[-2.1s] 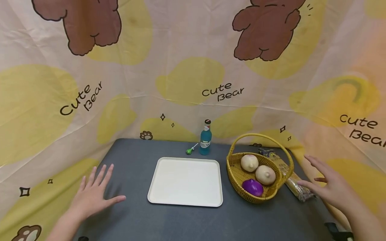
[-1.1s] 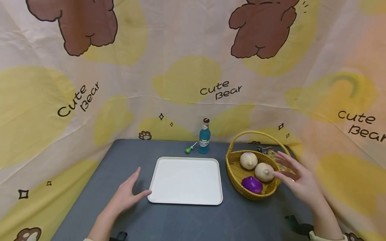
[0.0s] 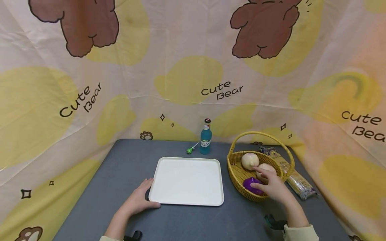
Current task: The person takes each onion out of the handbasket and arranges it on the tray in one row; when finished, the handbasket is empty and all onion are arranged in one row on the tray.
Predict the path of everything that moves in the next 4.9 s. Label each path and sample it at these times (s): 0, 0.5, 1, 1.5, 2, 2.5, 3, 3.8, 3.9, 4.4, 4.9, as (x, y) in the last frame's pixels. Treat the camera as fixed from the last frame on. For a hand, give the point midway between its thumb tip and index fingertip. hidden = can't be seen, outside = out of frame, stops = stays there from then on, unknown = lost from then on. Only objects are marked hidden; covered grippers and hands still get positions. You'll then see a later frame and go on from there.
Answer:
purple onion: (253, 186) (253, 185) (254, 183) (250, 174) (242, 171) (229, 169) (219, 168) (207, 165) (205, 164) (198, 164) (193, 163)
right hand: (250, 176) (248, 183) (249, 182) (247, 172) (239, 170) (226, 167) (216, 166) (203, 163) (202, 163) (195, 162) (189, 161)

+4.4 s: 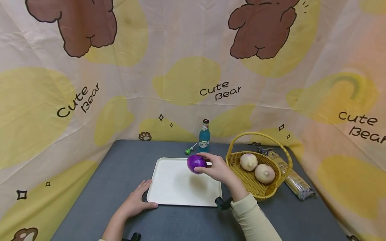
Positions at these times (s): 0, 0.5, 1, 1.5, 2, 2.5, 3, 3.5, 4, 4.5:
purple onion: (197, 164) (192, 163) (186, 163) (180, 162) (171, 166) (167, 171) (165, 174) stops
right hand: (193, 163) (188, 162) (183, 160) (176, 160) (167, 164) (162, 169) (160, 172) (159, 173) (163, 168) (172, 163)

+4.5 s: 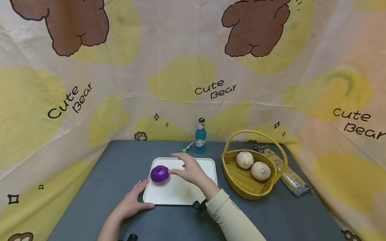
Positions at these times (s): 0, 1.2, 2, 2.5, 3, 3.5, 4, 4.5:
right hand: (167, 163) (201, 156) (217, 154) (229, 153) (236, 153) (240, 158) (241, 158) (239, 155)

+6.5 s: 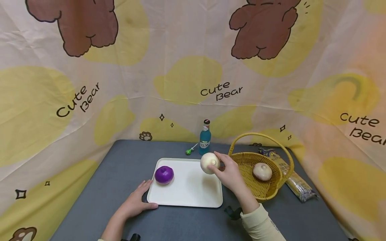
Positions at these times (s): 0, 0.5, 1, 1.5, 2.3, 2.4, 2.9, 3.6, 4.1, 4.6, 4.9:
cream white onion: (209, 163) (201, 165) (193, 167) (189, 173) (188, 176) stops
right hand: (208, 160) (199, 161) (191, 163) (186, 168) (184, 171) (184, 170) (186, 167) (193, 160) (203, 160) (216, 159) (225, 158)

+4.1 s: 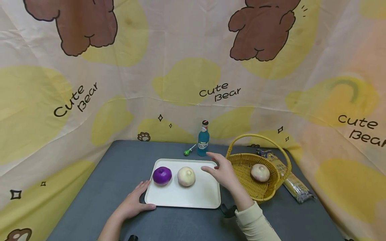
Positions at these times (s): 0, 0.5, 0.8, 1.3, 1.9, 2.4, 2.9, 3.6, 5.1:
pinkish white onion: (260, 173) (260, 173) (260, 173) (260, 173) (258, 170) (258, 171) (257, 170) (246, 165) (210, 169)
right hand: (202, 161) (214, 160) (223, 159) (238, 160) (250, 163) (253, 168) (254, 169) (242, 164) (205, 169)

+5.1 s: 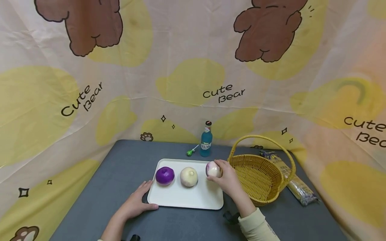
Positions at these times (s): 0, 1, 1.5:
pinkish white onion: (213, 170) (207, 176) (206, 177)
right hand: (208, 170) (202, 176) (201, 176)

